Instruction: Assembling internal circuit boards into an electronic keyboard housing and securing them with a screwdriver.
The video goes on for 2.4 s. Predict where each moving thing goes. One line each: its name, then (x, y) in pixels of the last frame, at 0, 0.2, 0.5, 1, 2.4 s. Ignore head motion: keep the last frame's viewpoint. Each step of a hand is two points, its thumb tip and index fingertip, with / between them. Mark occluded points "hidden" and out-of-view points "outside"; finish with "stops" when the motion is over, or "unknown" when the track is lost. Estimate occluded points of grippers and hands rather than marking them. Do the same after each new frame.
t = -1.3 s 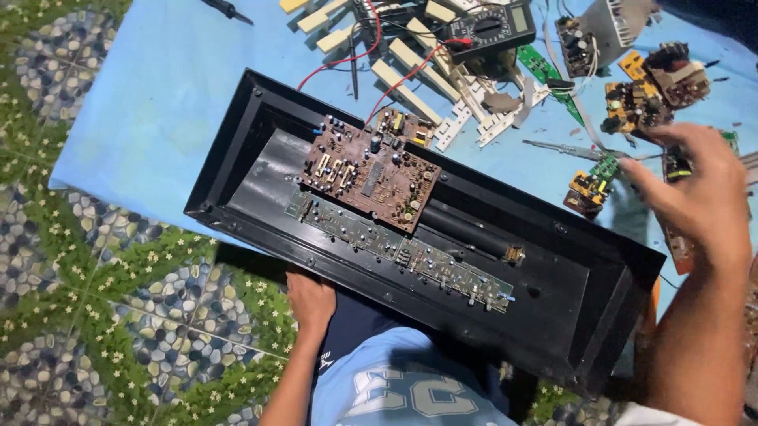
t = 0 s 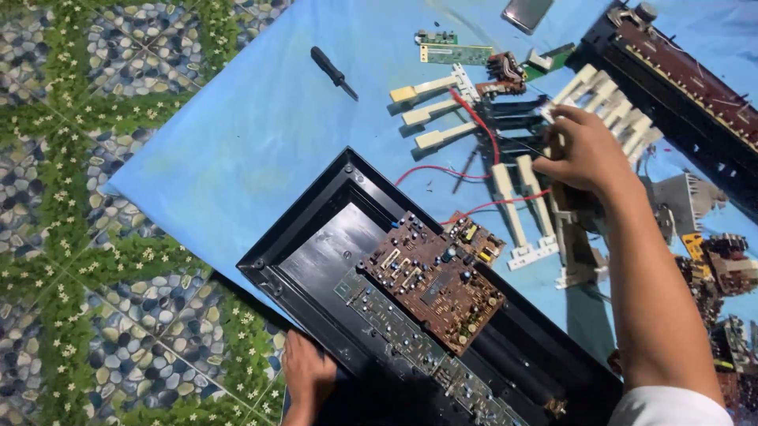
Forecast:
left hand: (322, 357)/(307, 340) (328, 344)/(306, 334) (329, 338)/(309, 332) (330, 338)/(294, 330) (318, 339)/(302, 321)
right hand: (539, 166)/(549, 134) (551, 180)/(554, 142) (523, 109)/(515, 91) (500, 100)/(494, 90) (590, 401)/(595, 364)

